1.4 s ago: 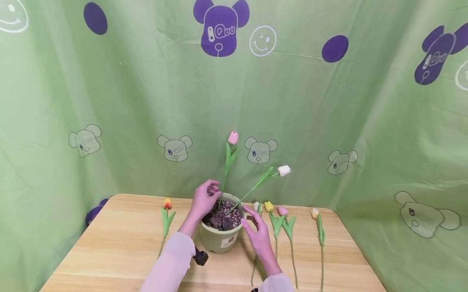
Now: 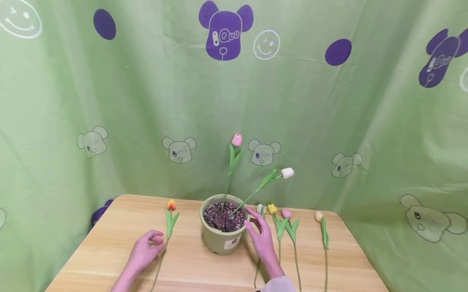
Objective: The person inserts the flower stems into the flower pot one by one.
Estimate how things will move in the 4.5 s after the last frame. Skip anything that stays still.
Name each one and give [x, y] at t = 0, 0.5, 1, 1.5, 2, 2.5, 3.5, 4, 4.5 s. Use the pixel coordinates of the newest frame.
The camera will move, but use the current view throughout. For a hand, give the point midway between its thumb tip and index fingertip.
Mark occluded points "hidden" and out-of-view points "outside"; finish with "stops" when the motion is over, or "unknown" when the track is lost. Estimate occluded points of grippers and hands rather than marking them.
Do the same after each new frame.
red and yellow tulip: [168, 236] [169, 237] [169, 237] [167, 236] [169, 232] [171, 226] [176, 208] [183, 196] [192, 184]
left hand: [177, 238] [179, 245] [179, 248] [178, 246] [181, 242] [183, 237] [189, 222] [196, 210] [206, 197]

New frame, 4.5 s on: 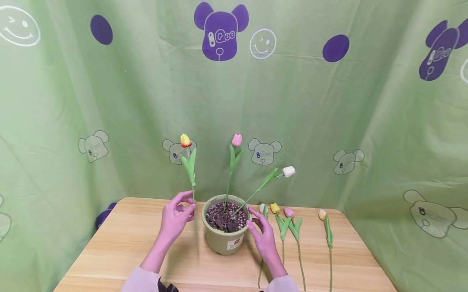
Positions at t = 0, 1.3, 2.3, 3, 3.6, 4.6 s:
red and yellow tulip: [193, 185] [206, 165] [210, 169] [215, 172] [215, 176] [217, 179]
left hand: [207, 198] [219, 177] [223, 181] [226, 184] [226, 187] [228, 190]

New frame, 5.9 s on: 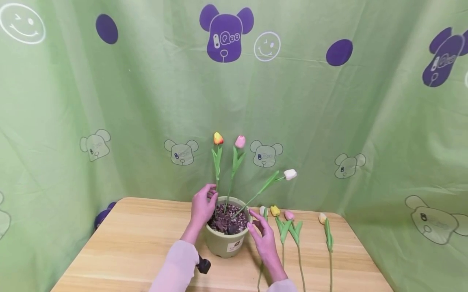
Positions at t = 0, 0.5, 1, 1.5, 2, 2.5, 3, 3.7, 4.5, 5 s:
left hand: [229, 189] [227, 191] [228, 193] [229, 192] [228, 192] [227, 192] [225, 193] [218, 197] [216, 206] [219, 209]

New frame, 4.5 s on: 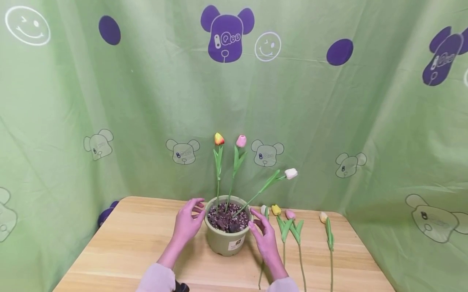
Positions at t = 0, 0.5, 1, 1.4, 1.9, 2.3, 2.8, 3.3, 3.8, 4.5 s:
right hand: [262, 215] [262, 214] [262, 214] [286, 213] [338, 232] [358, 249] [350, 256] [338, 253] [334, 253] [333, 254]

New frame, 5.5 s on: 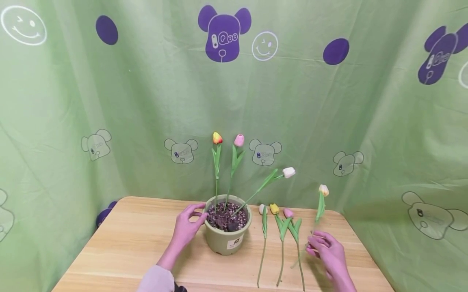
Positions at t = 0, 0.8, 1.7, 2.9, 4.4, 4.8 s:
cream and peach tulip: [316, 224] [306, 209] [285, 193] [258, 174] [234, 175] [230, 176]
right hand: [321, 234] [310, 222] [289, 209] [261, 190] [240, 191] [237, 192]

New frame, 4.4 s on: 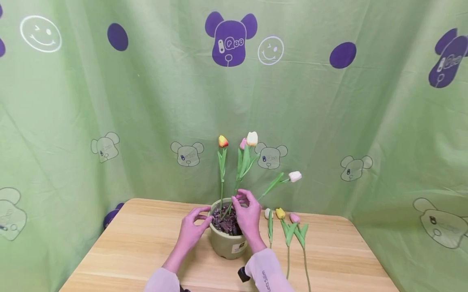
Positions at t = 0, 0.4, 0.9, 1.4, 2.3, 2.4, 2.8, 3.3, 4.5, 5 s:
cream and peach tulip: [240, 178] [235, 179] [230, 181] [227, 182] [226, 184] [224, 185] [222, 185] [223, 185] [214, 188] [212, 190]
right hand: [245, 194] [242, 195] [237, 199] [235, 202] [234, 200] [233, 201] [231, 202] [231, 202] [227, 202] [225, 206]

